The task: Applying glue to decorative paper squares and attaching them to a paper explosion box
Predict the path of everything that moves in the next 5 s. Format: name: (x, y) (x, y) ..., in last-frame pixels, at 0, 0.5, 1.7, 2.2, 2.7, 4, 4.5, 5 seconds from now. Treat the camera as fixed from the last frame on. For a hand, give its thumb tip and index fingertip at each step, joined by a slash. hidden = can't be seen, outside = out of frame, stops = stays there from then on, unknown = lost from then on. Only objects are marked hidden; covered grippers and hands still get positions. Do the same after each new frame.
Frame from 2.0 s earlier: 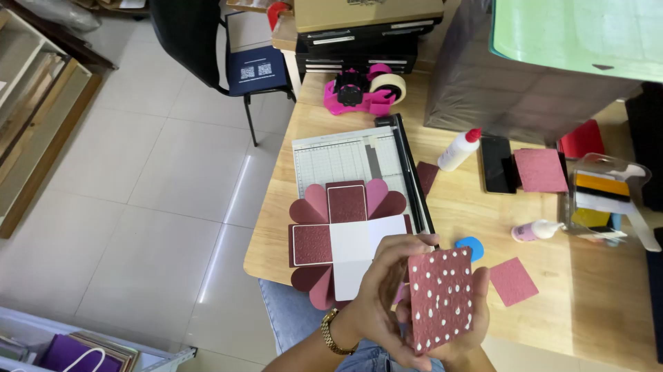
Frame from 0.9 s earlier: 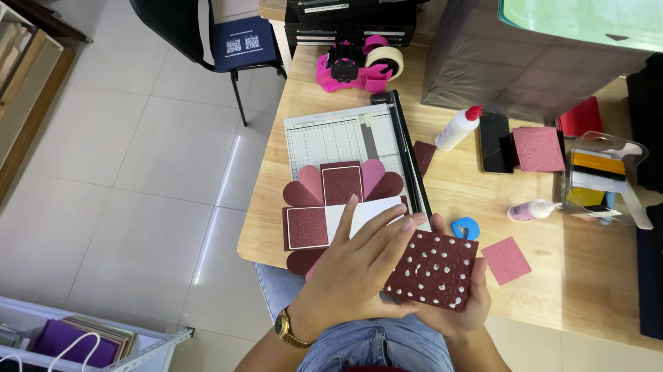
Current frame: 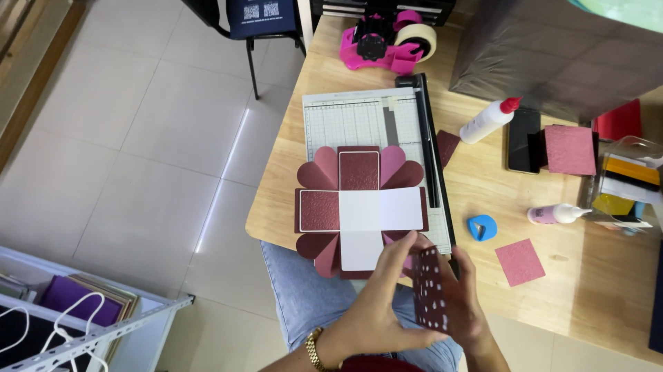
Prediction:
maroon embossed paper square: (430, 289) (416, 290) (533, 227) (543, 239) (530, 238) (444, 229) (410, 209) (393, 214)
left hand: (445, 338)/(416, 231) (431, 337)/(413, 248) unknown
right hand: (473, 316)/(454, 248) (420, 335)/(421, 277) (503, 259)/(561, 236) (514, 270)/(572, 243) (505, 269)/(550, 239) (445, 255)/(448, 219) (412, 234)/(412, 202) (396, 241)/(396, 206)

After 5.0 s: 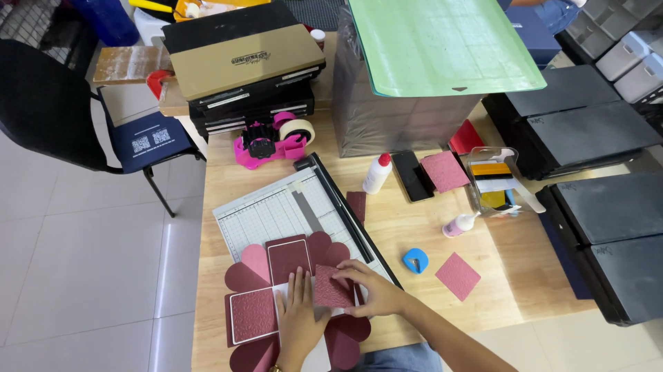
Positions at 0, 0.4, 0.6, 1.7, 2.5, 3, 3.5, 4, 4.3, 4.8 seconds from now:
left hand: (332, 307)/(308, 273) (318, 309)/(310, 278) (317, 310)/(308, 276) (324, 313)/(317, 284) stops
right hand: (346, 312)/(333, 278) (352, 314)/(334, 280) (352, 314)/(333, 282) (354, 313)/(336, 286) (352, 313)/(335, 286) (356, 297)/(344, 280) (356, 306)/(347, 281) stops

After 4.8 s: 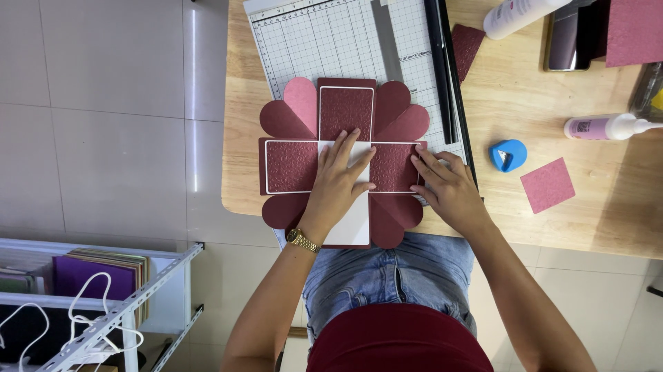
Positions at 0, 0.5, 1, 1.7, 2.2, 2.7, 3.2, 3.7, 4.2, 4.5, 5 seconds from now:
left hand: (374, 186)/(376, 150) (374, 186)/(375, 150) (374, 187)/(375, 149) (372, 187)/(375, 150) (373, 186)/(375, 149) (373, 187)/(375, 149) (371, 187)/(382, 149) (376, 187)/(387, 159) stops
right hand: (413, 186)/(411, 156) (412, 186)/(411, 157) (412, 186)/(411, 157) (427, 182)/(427, 155) (413, 187)/(412, 157) (426, 180)/(426, 150) (421, 193)/(417, 174) (422, 200)/(415, 187) (431, 190)/(435, 193) (434, 199)/(421, 189) (439, 197)/(441, 187)

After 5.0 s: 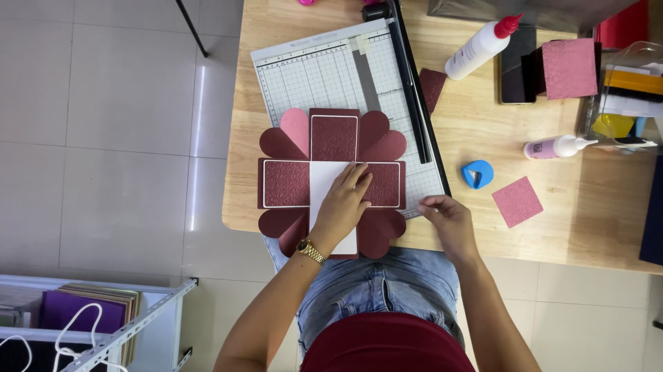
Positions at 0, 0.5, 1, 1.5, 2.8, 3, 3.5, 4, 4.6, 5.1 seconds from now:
maroon embossed paper square: (380, 185) (380, 185) (380, 185) (380, 185) (380, 185) (380, 185) (380, 185) (368, 145) (312, 137) (312, 137)
paper explosion box: (334, 185) (334, 185) (331, 186) (331, 182) (331, 185) (331, 184) (332, 184) (329, 174) (322, 182) (319, 187)
left hand: (368, 204)/(370, 177) (407, 178)/(399, 143) (419, 173)/(406, 136) (346, 171)/(351, 148) (349, 198)/(345, 161) (310, 224)/(290, 168) (336, 156)/(335, 111) (284, 119)/(286, 124) (310, 181)/(296, 154) (343, 164)/(325, 130)
right hand: (419, 210)/(420, 201) (431, 204)/(428, 203) (474, 192)/(466, 205) (485, 204)/(478, 226) (409, 191)/(412, 163) (430, 193)/(433, 195) (446, 210)/(445, 200) (453, 218)/(451, 208) (411, 189)/(409, 171) (364, 199)/(361, 183)

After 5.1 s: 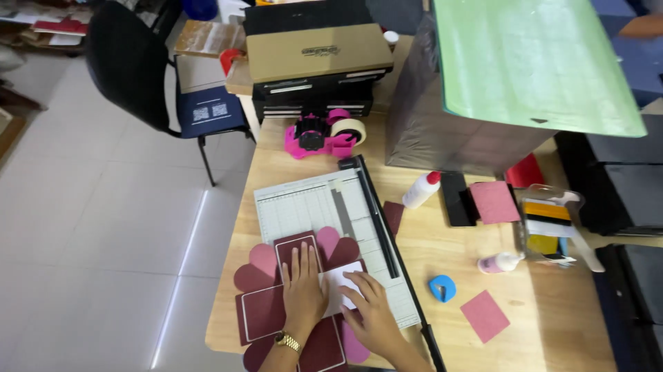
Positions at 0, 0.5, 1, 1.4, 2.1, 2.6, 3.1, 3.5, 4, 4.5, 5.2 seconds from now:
pinkish maroon embossed paper square: (485, 316) (485, 316) (483, 311) (485, 310) (494, 286) (499, 311) (454, 326) (448, 330) (329, 314) (345, 303) (419, 312)
tacky glue bottle with pink label: (498, 263) (498, 263) (498, 263) (498, 263) (498, 263) (498, 263) (498, 263) (498, 263) (500, 259) (530, 289) outside
left hand: (326, 275)/(311, 246) (326, 262)/(314, 237) (333, 269)/(323, 238) (363, 272)/(348, 238) (479, 295)/(463, 309) (446, 272)/(468, 261) (411, 290)/(468, 315) (412, 327)/(463, 296) (309, 332)/(325, 269) (312, 298)/(355, 259) (415, 334)/(437, 271)
right hand: (343, 306)/(340, 290) (455, 314)/(457, 302) (472, 320)/(500, 305) (483, 316)/(507, 311) (517, 299)/(511, 303) (540, 323)/(535, 329) (505, 316)/(490, 335) (501, 325)/(520, 312) (483, 264)/(511, 259) (534, 296)/(559, 296) outside

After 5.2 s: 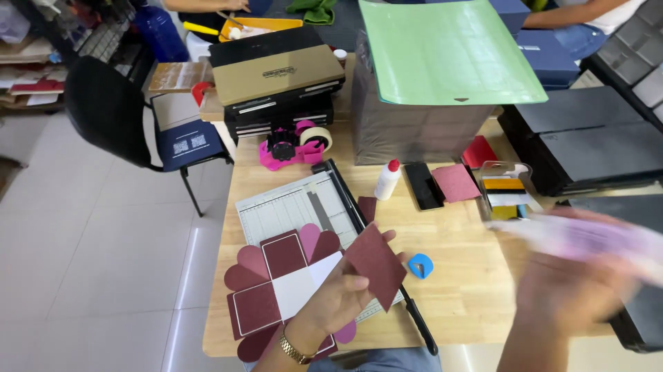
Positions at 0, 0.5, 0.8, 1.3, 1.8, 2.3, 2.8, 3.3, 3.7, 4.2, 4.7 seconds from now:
pinkish maroon embossed paper square: (375, 266) (415, 301) (416, 307) (412, 305) (413, 303) (412, 302) (411, 302) (409, 305) (410, 306) stops
tacky glue bottle with pink label: (590, 241) (519, 283) (512, 282) (509, 281) (505, 285) (504, 286) (510, 288) (517, 276) (506, 273) (511, 267) (518, 261)
left hand: (371, 281)/(389, 233) (399, 325)/(428, 247) (402, 337)/(426, 249) (403, 335)/(421, 244) (404, 337)/(420, 245) (404, 337)/(420, 244) (403, 334)/(420, 245) (399, 338)/(418, 247) (395, 340)/(419, 249) (393, 349)/(418, 251) (394, 351)/(417, 254)
right hand: (571, 259)/(568, 227) (549, 309)/(535, 247) (553, 311)/(534, 243) (551, 303)/(534, 246) (552, 313)/(534, 245) (551, 318)/(536, 248) (560, 314)/(542, 250) (563, 300)/(548, 239) (550, 297)/(533, 239) (554, 291)/(544, 233) (558, 282)/(549, 227)

